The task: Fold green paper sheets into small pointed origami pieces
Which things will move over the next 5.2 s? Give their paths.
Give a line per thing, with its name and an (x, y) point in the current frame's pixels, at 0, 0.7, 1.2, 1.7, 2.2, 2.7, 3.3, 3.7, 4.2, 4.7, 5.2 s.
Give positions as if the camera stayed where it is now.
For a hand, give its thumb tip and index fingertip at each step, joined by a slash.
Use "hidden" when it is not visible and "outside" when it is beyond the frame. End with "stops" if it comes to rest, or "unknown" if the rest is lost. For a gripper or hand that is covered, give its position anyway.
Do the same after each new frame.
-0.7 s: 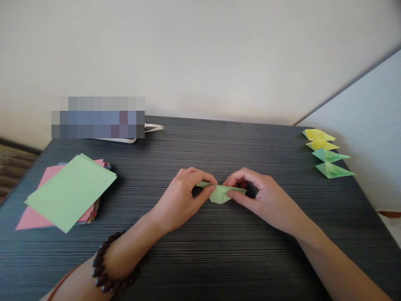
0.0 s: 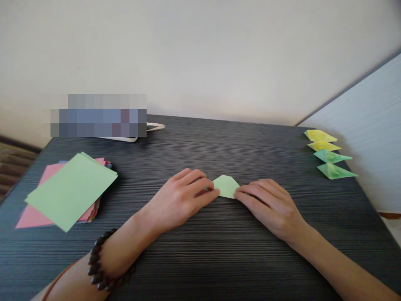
left hand: (210, 195)/(219, 194) (207, 195)/(213, 193) (207, 193)/(212, 191) (208, 187)/(206, 188) (206, 186)/(202, 187) (203, 188)/(229, 193) (200, 190)/(227, 192) (222, 191)/(223, 192) (219, 187)/(223, 189) (210, 185)/(224, 189) (201, 184)/(225, 190)
right hand: (246, 201)/(233, 198) (250, 197)/(241, 195) (250, 195)/(247, 194) (247, 189)/(248, 192) (247, 189)/(246, 187) (247, 192)/(234, 190) (249, 200)/(234, 192) (234, 193)/(237, 195) (236, 193)/(236, 193) (245, 193)/(236, 194) (247, 194)/(236, 196)

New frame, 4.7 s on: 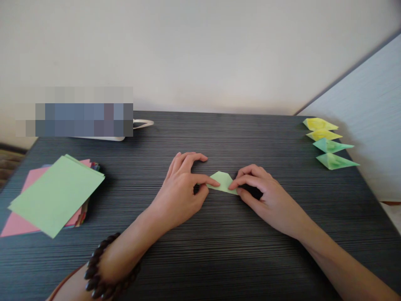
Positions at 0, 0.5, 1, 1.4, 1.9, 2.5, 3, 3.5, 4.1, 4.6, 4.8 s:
folded green origami paper: (222, 182) (222, 182) (219, 184) (220, 186) (219, 186) (219, 186) (219, 185) (213, 180) (203, 180) (200, 182) (200, 180)
left hand: (203, 182)/(218, 185) (193, 182)/(219, 186) (208, 189)/(215, 189) (202, 189)/(215, 188) (191, 188)/(217, 192) (208, 191)/(214, 188) (193, 191)/(216, 190) (207, 188)/(213, 165) (207, 180)/(211, 181) (200, 184)/(205, 181) (195, 182)/(205, 181)
right hand: (240, 189)/(231, 190) (242, 190)/(230, 192) (226, 190)/(225, 187) (238, 187)/(226, 185) (245, 187)/(229, 184) (224, 192)/(224, 184) (238, 188)/(224, 181) (229, 190)/(225, 177) (226, 178)/(221, 179) (226, 183)/(221, 184) (231, 180)/(223, 181)

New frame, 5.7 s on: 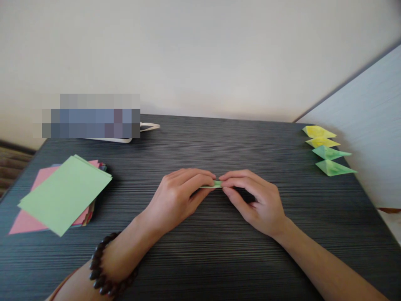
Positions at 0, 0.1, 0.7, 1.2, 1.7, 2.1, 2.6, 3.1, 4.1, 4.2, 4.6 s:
folded green origami paper: (211, 186) (213, 187) (208, 186) (216, 189) (211, 191) (205, 195) (198, 191) (198, 191) (199, 196) stops
left hand: (212, 189)/(216, 186) (213, 192)/(217, 188) (214, 190)/(217, 187) (210, 192)/(219, 189) (215, 192)/(222, 190) (213, 193)/(222, 193) (215, 193)/(216, 188) (219, 195)/(218, 194) (216, 196)/(218, 197) (215, 196)/(218, 195) (213, 195)/(219, 199)
right hand: (227, 190)/(222, 188) (228, 188)/(223, 187) (229, 188)/(225, 185) (226, 189)/(223, 186) (227, 192)/(223, 189) (228, 191)/(228, 187) (228, 193)/(223, 191) (228, 198)/(223, 198) stops

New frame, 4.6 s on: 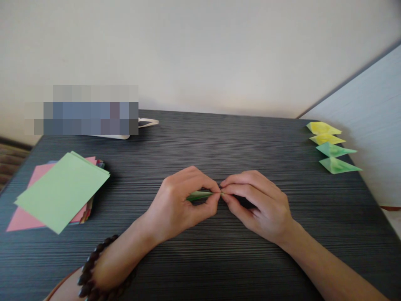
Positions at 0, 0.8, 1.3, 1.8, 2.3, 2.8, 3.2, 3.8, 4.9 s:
folded green origami paper: (199, 196) (200, 199) (198, 196) (199, 196) (216, 176) (225, 186) (228, 184) (231, 187) (232, 186)
left hand: (214, 193)/(219, 197) (212, 196)/(219, 200) (211, 196)/(216, 198) (212, 196)/(216, 198) (210, 182)/(209, 178) (210, 184)/(199, 184) (209, 182)/(206, 180) (207, 182)/(208, 178) (206, 180)/(204, 180)
right hand: (226, 196)/(223, 194) (227, 199)/(223, 198) (228, 197)/(222, 198) (229, 198)/(224, 195) (235, 186)/(230, 176) (229, 194)/(228, 187) (233, 192)/(230, 186) (237, 193)/(231, 189) (237, 187)/(230, 185)

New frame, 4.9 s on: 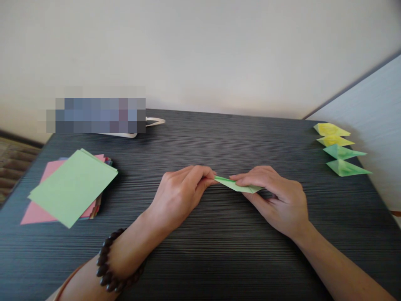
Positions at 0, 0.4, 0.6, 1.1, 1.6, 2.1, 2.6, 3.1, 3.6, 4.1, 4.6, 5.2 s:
folded green origami paper: (238, 186) (236, 181) (237, 182) (239, 183) (240, 183) (240, 179) (238, 181) (235, 172) (229, 174) stops
left hand: (212, 180)/(210, 180) (217, 182)/(212, 175) (219, 179)/(212, 169) (217, 178)/(216, 173) (218, 178)/(218, 170) (216, 181)/(220, 177) (205, 177)/(212, 175) (203, 174)/(208, 173) (209, 169)/(206, 167) (211, 172)/(206, 166) (210, 167)/(207, 161) (209, 162)/(207, 164)
right hand: (243, 187)/(236, 185) (242, 186)/(238, 183) (240, 187)/(238, 184) (239, 189)/(239, 187) (237, 192)/(239, 189) (238, 189)/(240, 166) (252, 198)/(241, 165) (253, 178)/(258, 169) (252, 177)/(251, 176) (253, 173)/(260, 164) (252, 176)/(256, 170) (251, 174)/(257, 167)

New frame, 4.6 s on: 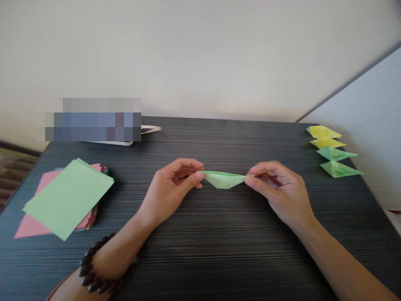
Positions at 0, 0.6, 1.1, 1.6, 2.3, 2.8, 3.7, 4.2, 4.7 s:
folded green origami paper: (224, 180) (223, 179) (225, 175) (222, 175) (216, 178) (214, 188) (223, 209) (218, 199) (218, 193)
left hand: (205, 174)/(202, 168) (204, 168)/(203, 170) (205, 169)/(201, 171) (204, 165)/(200, 159) (216, 179)/(211, 168) (206, 170)/(208, 172) (217, 185)/(220, 189) (224, 192)/(223, 176) (210, 192)/(222, 176)
right hand: (247, 181)/(251, 175) (246, 179)/(251, 172) (248, 177)/(254, 164) (247, 176)/(255, 168) (230, 199)/(227, 198) (231, 196)/(227, 192) (229, 205)/(225, 207) (229, 202)/(226, 208) (229, 192)/(231, 194)

